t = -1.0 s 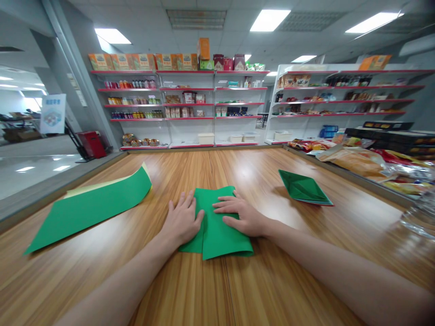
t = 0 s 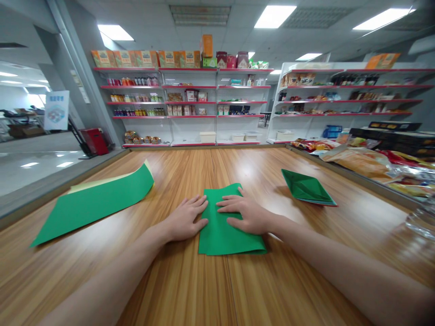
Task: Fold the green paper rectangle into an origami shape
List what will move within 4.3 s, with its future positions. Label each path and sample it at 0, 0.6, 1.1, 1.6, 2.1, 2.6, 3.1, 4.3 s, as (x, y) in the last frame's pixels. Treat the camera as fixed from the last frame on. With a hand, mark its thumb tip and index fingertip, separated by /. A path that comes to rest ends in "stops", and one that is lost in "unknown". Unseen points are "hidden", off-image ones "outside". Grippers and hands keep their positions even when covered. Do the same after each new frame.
folded green paper rectangle: (228, 223) (228, 221) (229, 216) (229, 215) (228, 215) (231, 216) (237, 222) (236, 219)
right hand: (229, 224)/(216, 214) (227, 223)/(216, 214) (226, 214)/(222, 198) (224, 217)/(221, 199) (223, 217)/(221, 199) (227, 217)/(222, 199) (241, 227)/(223, 209) (233, 226)/(222, 203)

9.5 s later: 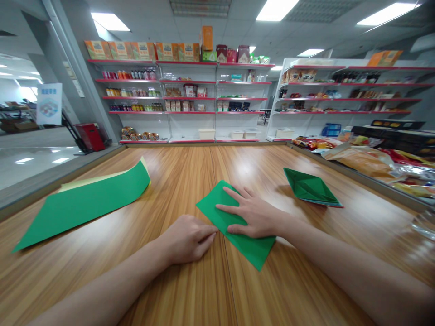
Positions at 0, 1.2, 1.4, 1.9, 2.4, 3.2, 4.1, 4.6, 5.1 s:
left hand: (214, 235)/(212, 243) (214, 234)/(218, 239) (213, 235)/(217, 239) (214, 235)/(217, 240) (213, 234)/(218, 238) (214, 234)/(218, 239) (214, 234)/(220, 235) stops

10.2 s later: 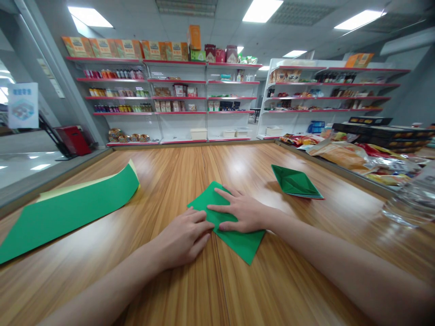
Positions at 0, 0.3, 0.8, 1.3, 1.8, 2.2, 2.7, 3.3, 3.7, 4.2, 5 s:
left hand: (210, 235)/(216, 235) (209, 234)/(217, 234) (208, 235)/(217, 232) (207, 237)/(219, 231) (208, 238)/(215, 236) (209, 236)/(213, 237) (241, 226)/(221, 218) (240, 220)/(214, 192) (240, 218)/(215, 194) (241, 206)/(230, 192) (235, 202)/(236, 189)

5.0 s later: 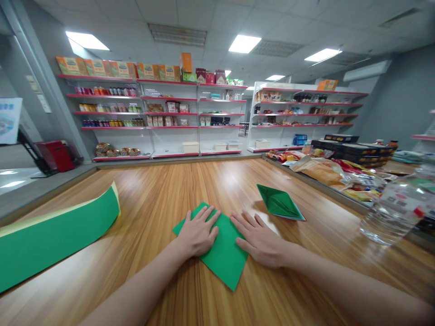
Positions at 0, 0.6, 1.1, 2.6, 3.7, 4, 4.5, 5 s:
folded green paper rectangle: (213, 242) (219, 231) (214, 221) (219, 245) (221, 247) (221, 248) (222, 253) (221, 255)
left hand: (220, 229)/(222, 213) (209, 211)/(188, 189) (202, 217)/(206, 221) (199, 209)/(203, 212) (201, 212)/(207, 216) (203, 214)/(208, 218) (205, 217)/(209, 223) (205, 219)/(209, 226)
right hand: (238, 243)/(231, 219) (232, 222)/(235, 228) (228, 222)/(221, 220) (230, 222)/(225, 226) (235, 212)/(234, 229) (236, 209)/(237, 225) (241, 206)/(241, 222) (242, 205)/(241, 224)

